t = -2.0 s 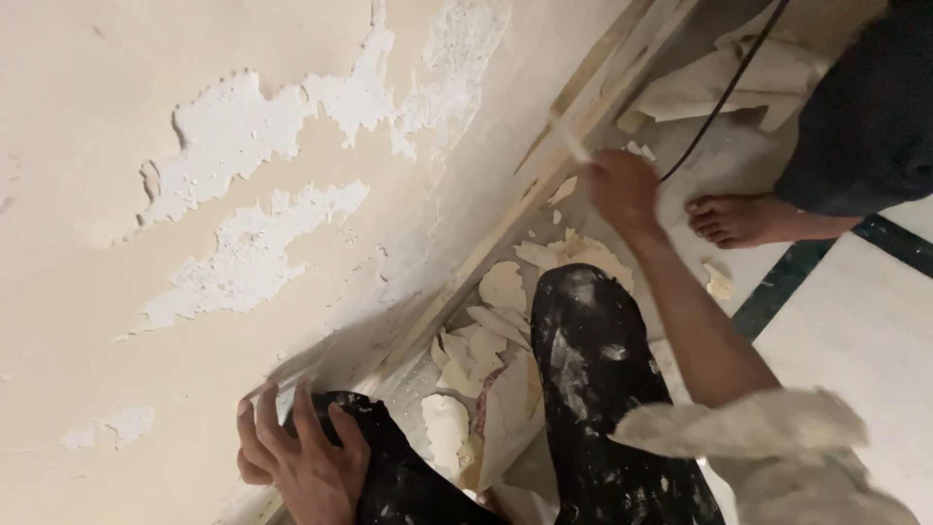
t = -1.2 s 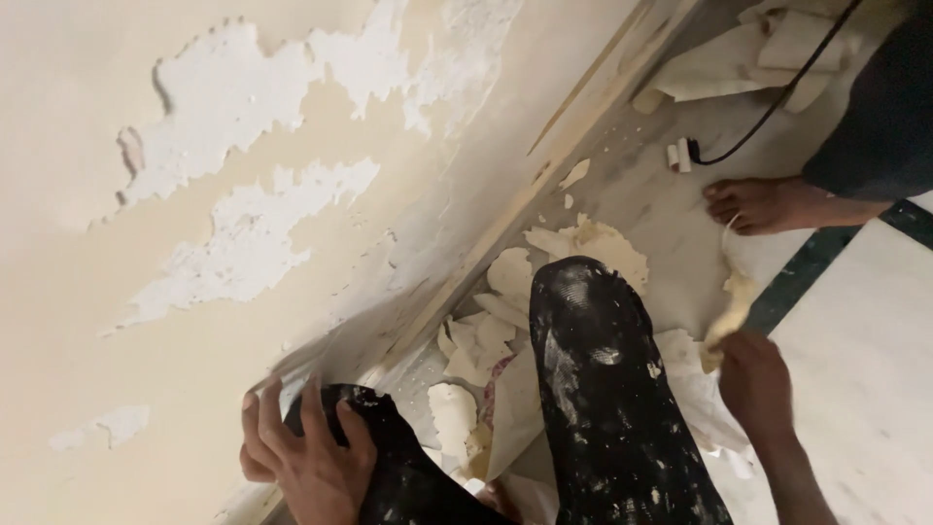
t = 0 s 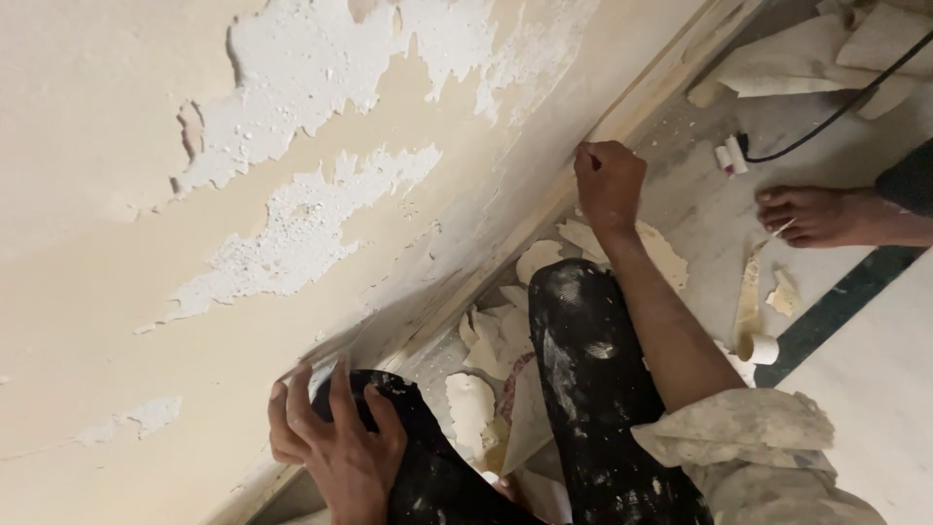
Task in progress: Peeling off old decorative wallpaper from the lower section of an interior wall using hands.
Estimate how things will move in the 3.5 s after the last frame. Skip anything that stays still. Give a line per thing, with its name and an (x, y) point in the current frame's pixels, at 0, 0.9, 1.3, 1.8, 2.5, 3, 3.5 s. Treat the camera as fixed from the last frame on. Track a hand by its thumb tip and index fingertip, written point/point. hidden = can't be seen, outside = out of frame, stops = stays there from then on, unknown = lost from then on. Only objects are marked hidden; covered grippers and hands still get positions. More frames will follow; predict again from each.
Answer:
long beige wallpaper strip: (643, 77) (645, 76) (638, 78) (645, 77) (698, 111) (858, 204) (749, 311)
left hand: (367, 392)/(343, 368) (368, 391)/(347, 367) (369, 387)/(345, 363) (374, 456)/(312, 434) (376, 460)/(310, 442) (369, 461)/(303, 444) (370, 458)/(301, 443)
right hand: (580, 150)/(582, 147) (581, 149)/(585, 149) (586, 141)/(593, 140) (582, 151)/(597, 131) (724, 140)/(733, 152) (905, 327)/(886, 329) (795, 362)/(795, 342)

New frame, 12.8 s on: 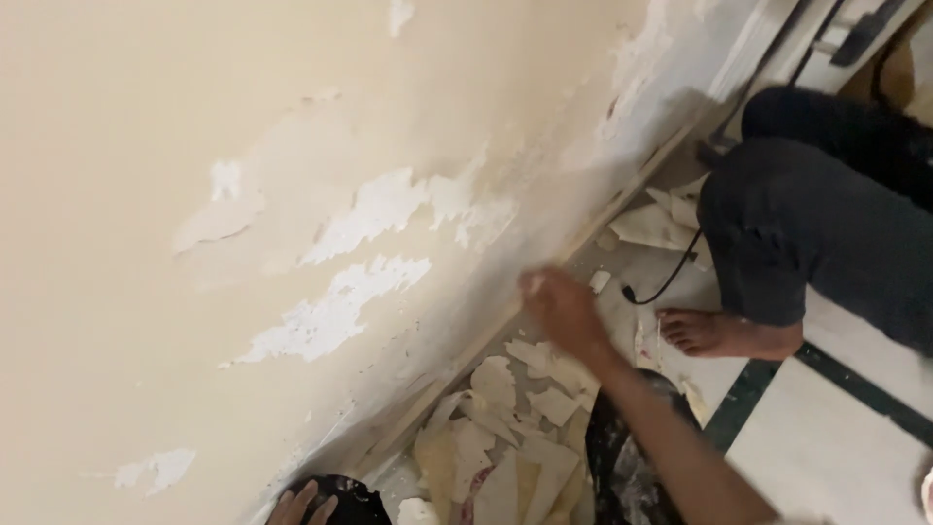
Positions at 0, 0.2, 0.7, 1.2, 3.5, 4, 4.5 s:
left hand: (328, 511)/(333, 493) (309, 507)/(314, 489) (307, 506)/(299, 485) (300, 517)/(297, 496) outside outside (274, 516)/(265, 512)
right hand: (532, 288)/(527, 281) (605, 148)/(613, 132) (600, 138)/(606, 126) (595, 136)/(601, 116) (504, 351)/(508, 344) (524, 358)/(525, 349) (529, 365)/(529, 350)

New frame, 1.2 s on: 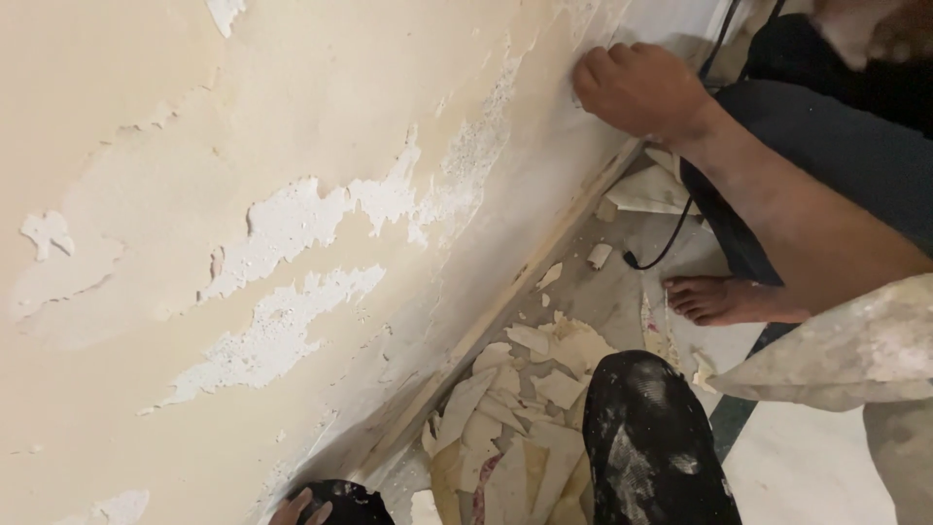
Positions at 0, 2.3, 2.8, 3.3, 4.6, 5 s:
left hand: (331, 500)/(326, 481) outside outside (301, 503)/(292, 500) (293, 491)/(302, 484) (300, 488)/(304, 488)
right hand: (587, 91)/(592, 67) (514, 327)/(518, 319) (539, 332)/(540, 322) (544, 339)/(543, 323) (535, 354)/(539, 346) (535, 357)/(537, 344)

